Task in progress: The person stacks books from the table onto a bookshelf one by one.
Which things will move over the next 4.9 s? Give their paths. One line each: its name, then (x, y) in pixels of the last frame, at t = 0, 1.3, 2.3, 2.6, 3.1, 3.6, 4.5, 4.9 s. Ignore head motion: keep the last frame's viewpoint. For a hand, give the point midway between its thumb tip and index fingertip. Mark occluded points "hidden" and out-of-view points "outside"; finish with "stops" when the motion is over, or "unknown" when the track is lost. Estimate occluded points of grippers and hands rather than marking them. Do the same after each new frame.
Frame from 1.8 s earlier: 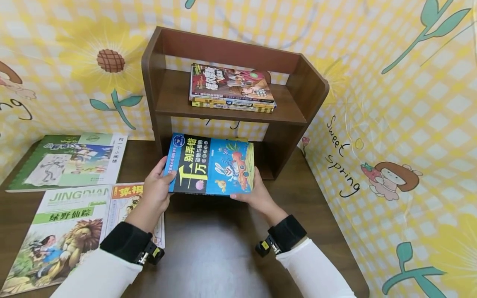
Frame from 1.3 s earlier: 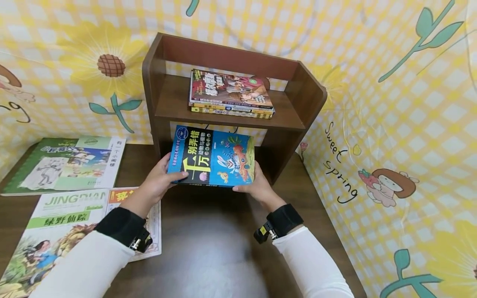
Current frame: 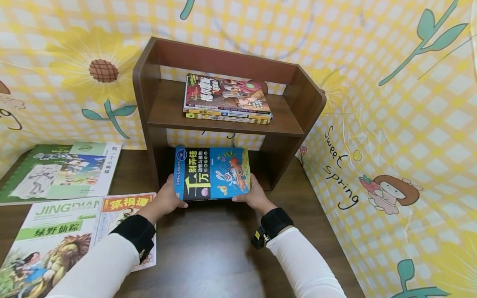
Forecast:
blue book with cartoon rabbit cover: (212, 174) (216, 169) (216, 161) stops
lavender book with red and yellow title: (122, 219) (122, 219) (122, 219) (122, 219) (122, 219) (122, 219) (122, 219) (125, 235)
left hand: (176, 188) (184, 181) (185, 174) (185, 173) (186, 172) (168, 190) (101, 236) (101, 229)
right hand: (231, 184) (234, 180) (235, 174) (235, 173) (236, 174) (236, 181) (216, 218) (219, 222)

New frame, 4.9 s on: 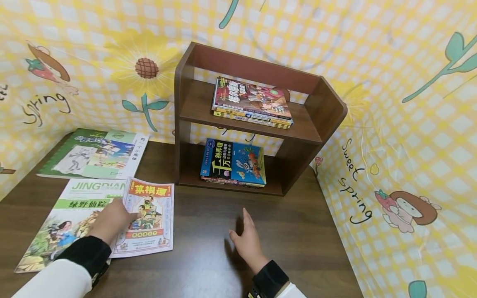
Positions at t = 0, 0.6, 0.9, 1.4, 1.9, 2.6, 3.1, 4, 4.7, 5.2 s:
lavender book with red and yellow title: (148, 214) (148, 209) (163, 207) (187, 210) (199, 217) (217, 222) (222, 208) (221, 191) (238, 156) (246, 121)
left hand: (124, 209) (130, 198) (142, 198) (165, 203) (164, 200) (179, 208) (185, 197) (186, 191) (196, 161) (207, 125)
right hand: (230, 218) (227, 219) (217, 216) (207, 222) (226, 218) (247, 200) (258, 191) (245, 200) (266, 170) (270, 137)

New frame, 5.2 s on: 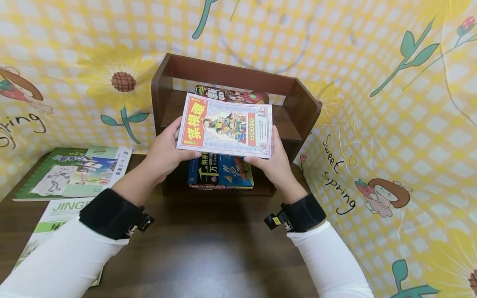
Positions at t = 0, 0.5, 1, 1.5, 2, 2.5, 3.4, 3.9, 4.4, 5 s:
lavender book with red and yellow title: (226, 126) (227, 115) (230, 107) (231, 104) (231, 101) stops
left hand: (188, 133) (190, 121) (195, 110) (198, 108) (201, 107) (200, 103) (192, 113) (159, 146) (91, 179) (68, 190)
right hand: (251, 138) (252, 127) (255, 118) (254, 115) (254, 113) (253, 112) (259, 116) (244, 154) (223, 199) (199, 234)

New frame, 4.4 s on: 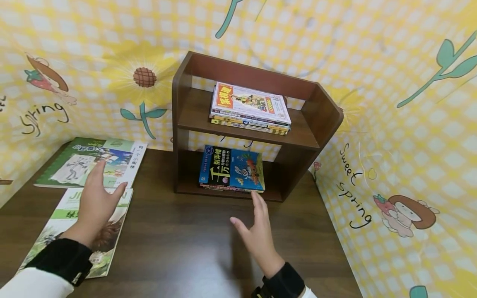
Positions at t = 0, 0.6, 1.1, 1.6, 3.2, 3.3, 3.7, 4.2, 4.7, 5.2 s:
pale green and white book with sailboat picture: (117, 162) (117, 162) (117, 162) (115, 159) hidden hidden (196, 217) (209, 207) (209, 229) (215, 243)
left hand: (108, 171) (86, 179) (91, 178) (95, 177) unknown
right hand: (235, 202) (208, 235) (204, 249) (207, 250) (205, 239) (201, 236) (204, 226) (219, 220) (227, 228) (232, 234)

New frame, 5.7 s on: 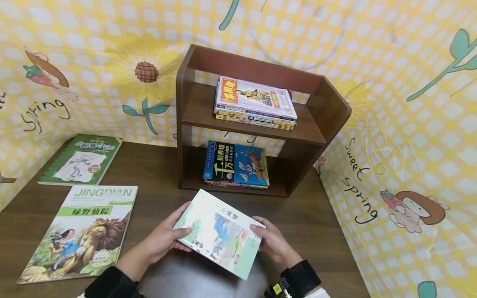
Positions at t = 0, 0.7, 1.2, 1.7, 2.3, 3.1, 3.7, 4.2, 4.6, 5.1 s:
pale green and white book with sailboat picture: (219, 233) (215, 207) (213, 206) (218, 201) (225, 192) (228, 181) (230, 173) (230, 167) stops
left hand: (184, 213) (178, 202) (176, 201) (183, 198) (195, 193) (198, 184) (199, 176) (201, 171) (202, 169) (201, 168)
right hand: (242, 220) (238, 213) (233, 217) (238, 212) (241, 201) (243, 192) (244, 184) (244, 180) stops

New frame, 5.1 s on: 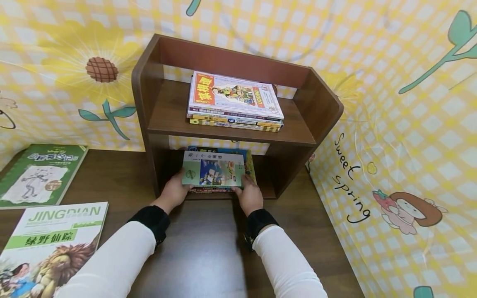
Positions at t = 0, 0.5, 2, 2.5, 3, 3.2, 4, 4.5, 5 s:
JINGDIAN book with lion and girl cover: (43, 257) (43, 257) (43, 257) (50, 260) (60, 263) (67, 260) (170, 247) (184, 233) (179, 261)
left hand: (181, 175) (170, 185) (14, 276) (13, 276) (29, 268) (32, 265) (136, 250) (154, 238) (126, 230)
right hand: (230, 180) (236, 187) (202, 245) (202, 246) unknown

